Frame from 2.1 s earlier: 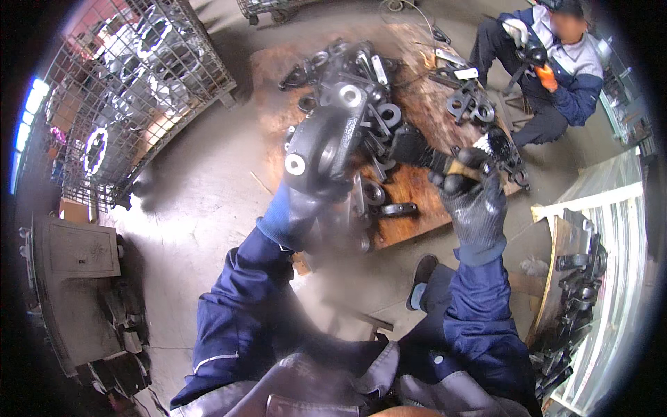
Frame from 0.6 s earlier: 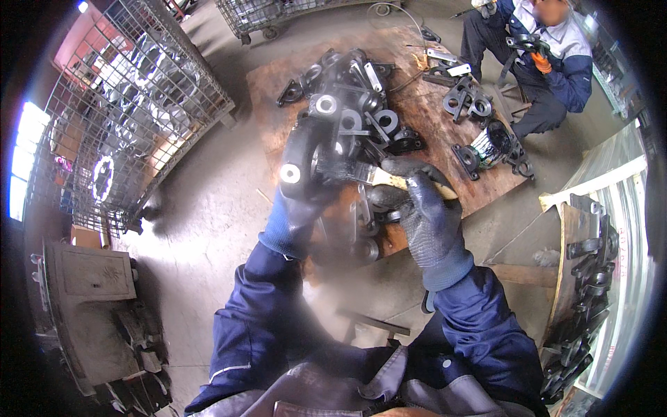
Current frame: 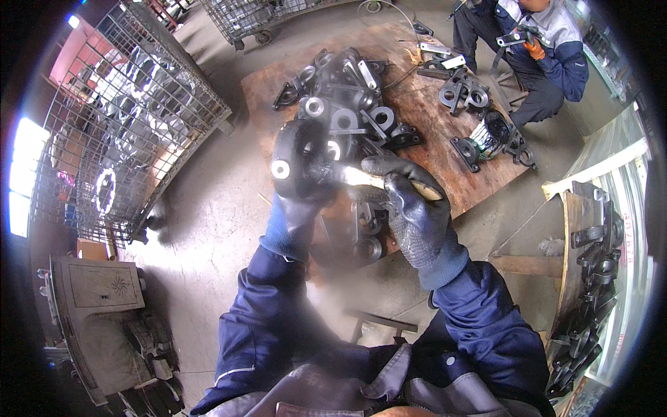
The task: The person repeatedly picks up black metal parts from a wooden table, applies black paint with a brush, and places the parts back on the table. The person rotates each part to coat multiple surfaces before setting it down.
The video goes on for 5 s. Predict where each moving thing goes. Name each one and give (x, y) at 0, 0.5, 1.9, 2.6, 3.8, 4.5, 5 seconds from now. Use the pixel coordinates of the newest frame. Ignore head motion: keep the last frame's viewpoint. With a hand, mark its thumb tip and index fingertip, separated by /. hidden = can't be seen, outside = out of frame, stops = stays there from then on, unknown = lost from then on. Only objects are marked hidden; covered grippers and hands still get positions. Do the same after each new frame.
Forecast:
paintbrush with wooden handle: (365, 178) (362, 177) (367, 171) (368, 174) (421, 131) (454, 130) (379, 212)
black metal bearing housing: (302, 154) (304, 155) (322, 154) (322, 158) (388, 195) (341, 193) (306, 175)
left hand: (331, 185)/(324, 162) (331, 188)/(327, 167) (335, 182)/(330, 159) (333, 190)/(328, 162) (354, 188)/(357, 156) (338, 195)/(337, 177) (300, 182)/(300, 173)
right hand: (395, 174)/(370, 164) (386, 181)/(366, 164) (396, 168)/(366, 160) (389, 179)/(369, 159) (445, 140)/(426, 121) (471, 148)/(464, 134) (379, 230)/(372, 199)

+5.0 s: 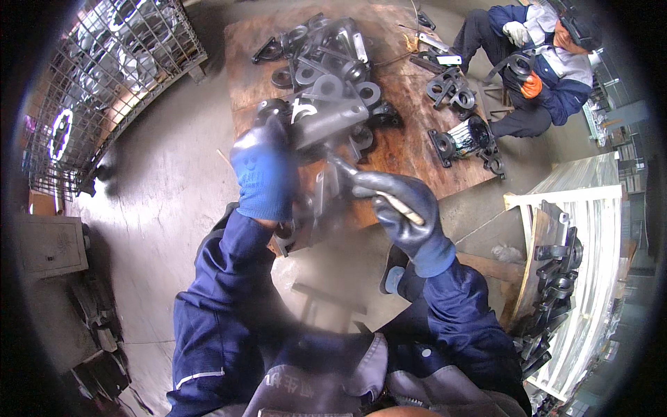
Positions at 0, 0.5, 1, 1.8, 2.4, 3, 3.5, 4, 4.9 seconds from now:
paintbrush with wooden handle: (373, 190) (355, 182) (360, 191) (497, 153) (505, 153) (484, 148) (459, 134) (437, 112) (394, 173)
black metal bearing housing: (328, 130) (333, 131) (337, 134) (408, 205) (438, 184) (438, 184) hidden hidden hidden
black metal bearing housing: (372, 192) (372, 192) (372, 192) (372, 192) (370, 194) (427, 196) (494, 208) (444, 193) (322, 120)
left hand: (279, 141)/(281, 132) (283, 144)/(288, 131) (288, 144)/(288, 135) (369, 228)/(372, 224) (372, 206)/(368, 188) (386, 168)/(397, 169) (436, 188)/(440, 160) (374, 242)/(378, 238) (327, 161)/(330, 144)
right hand: (374, 211)/(365, 175) (349, 192)/(342, 163) (359, 198)/(350, 168) (500, 167)/(504, 153) (515, 164)/(509, 149) (500, 160)/(482, 142) (480, 145)/(457, 123) (461, 125)/(442, 106) (416, 194)/(394, 165)

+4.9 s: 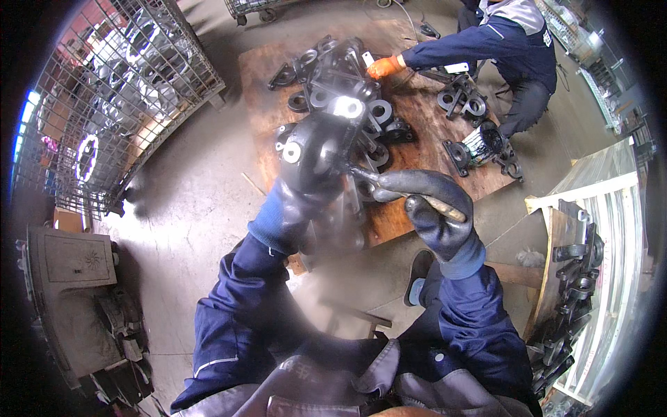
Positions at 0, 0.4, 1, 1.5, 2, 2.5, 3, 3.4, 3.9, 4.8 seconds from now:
paintbrush with wooden handle: (391, 187) (384, 193) (379, 178) (387, 174) (383, 171) (384, 169) (391, 174) (374, 181) (384, 167) (450, 129)
black metal bearing housing: (318, 146) (323, 148) (319, 148) (316, 148) (312, 145) (312, 145) (318, 148) (316, 147) (318, 149) (330, 174)
left hand: (336, 180)/(338, 164) (337, 182)/(338, 165) (339, 176)/(337, 148) (335, 182)/(332, 161) (330, 186)/(332, 171) (328, 183)/(335, 174) (338, 179)/(339, 161) (334, 180)/(335, 163) (340, 175)/(339, 160) (340, 179)/(339, 139)
right hand: (411, 204)/(392, 179) (399, 203)/(378, 188) (415, 178)/(392, 167) (406, 178)/(387, 166) (400, 177)/(382, 166) (398, 178)/(380, 164) (402, 191)/(386, 165) (400, 179)/(380, 170) (406, 175)/(384, 161) (477, 149)/(456, 125)

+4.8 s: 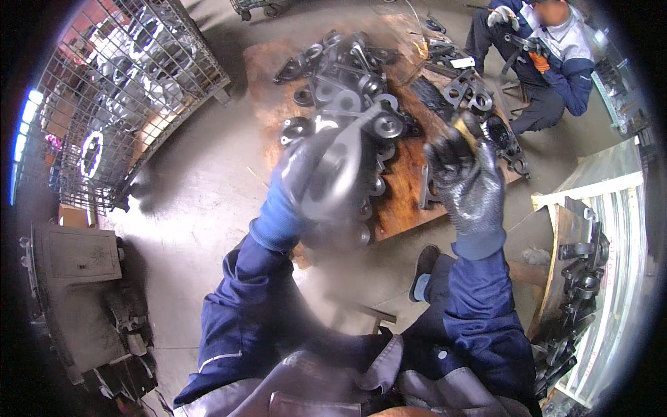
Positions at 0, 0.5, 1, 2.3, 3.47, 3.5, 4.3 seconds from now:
paintbrush with wooden handle: (456, 123) (427, 118) (424, 120) (385, 198) (473, 148) (478, 145) (449, 148)
black metal bearing housing: (336, 167) (384, 193) (401, 213) (350, 147) (367, 177) (371, 178) (406, 171)
left hand: (345, 172)/(345, 131) (351, 179)/(357, 142) (380, 232)/(381, 201) (341, 166)/(312, 136) (357, 196)/(357, 179) (363, 204)/(362, 184) (383, 190)/(383, 168)
right hand: (484, 143)/(463, 118) (454, 135)/(433, 114) (457, 133)/(432, 116) (382, 208)/(365, 182) (492, 156)/(476, 143) (494, 156)/(481, 144) (415, 193)/(439, 162)

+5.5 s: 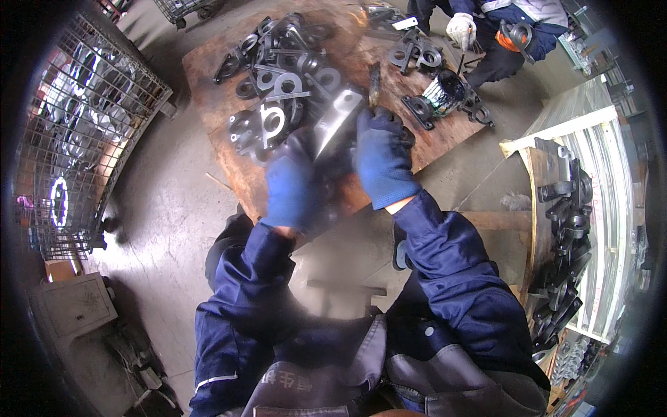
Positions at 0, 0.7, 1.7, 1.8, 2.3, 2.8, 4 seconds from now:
paintbrush with wooden handle: (374, 94) (446, 98) (469, 110) (472, 113) (483, 120) (488, 109) (460, 94)
black metal bearing housing: (336, 127) (350, 160) (363, 179) stops
black metal bearing housing: hidden hidden (351, 150) (351, 150) (351, 150) (350, 152) (391, 100)
left hand: (317, 163)/(309, 139) (342, 197)/(348, 189) (367, 203)/(363, 175) (367, 196)/(366, 174) (362, 188)/(364, 171) (341, 188)/(335, 181) (354, 165)/(359, 161)
right hand: (355, 141)/(368, 105) (423, 112)/(434, 87) (459, 109)/(463, 93) (463, 109)/(465, 93) (469, 119)/(474, 98) (476, 113)/(483, 96) (482, 98)/(462, 84)

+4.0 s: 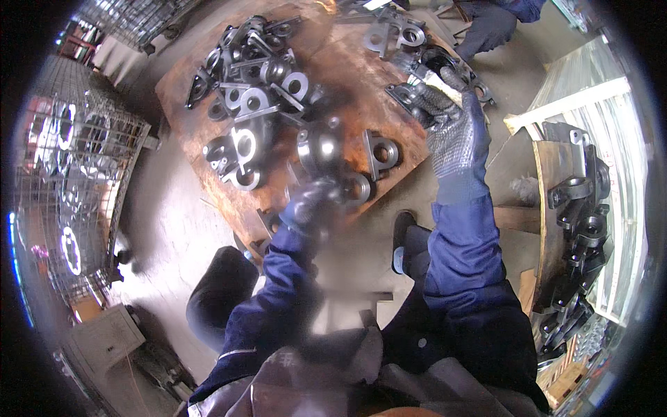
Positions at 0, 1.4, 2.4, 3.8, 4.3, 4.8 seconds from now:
paintbrush with wooden handle: (442, 87) (207, 263) (213, 253) (205, 248) (208, 235) (215, 244)
black metal bearing housing: (319, 149) (102, 320) (94, 340) (102, 325) (102, 331) (100, 338)
left hand: (331, 185)/(338, 178) (213, 236)/(198, 200) (218, 258)/(213, 223) (215, 246)/(210, 216) (213, 253)/(210, 215) (216, 252)/(215, 227)
right hand: (471, 90)/(444, 72) (221, 273)/(217, 239) (229, 250)/(215, 231) (224, 268)/(205, 234) (222, 242)/(210, 214) (236, 252)/(213, 231)

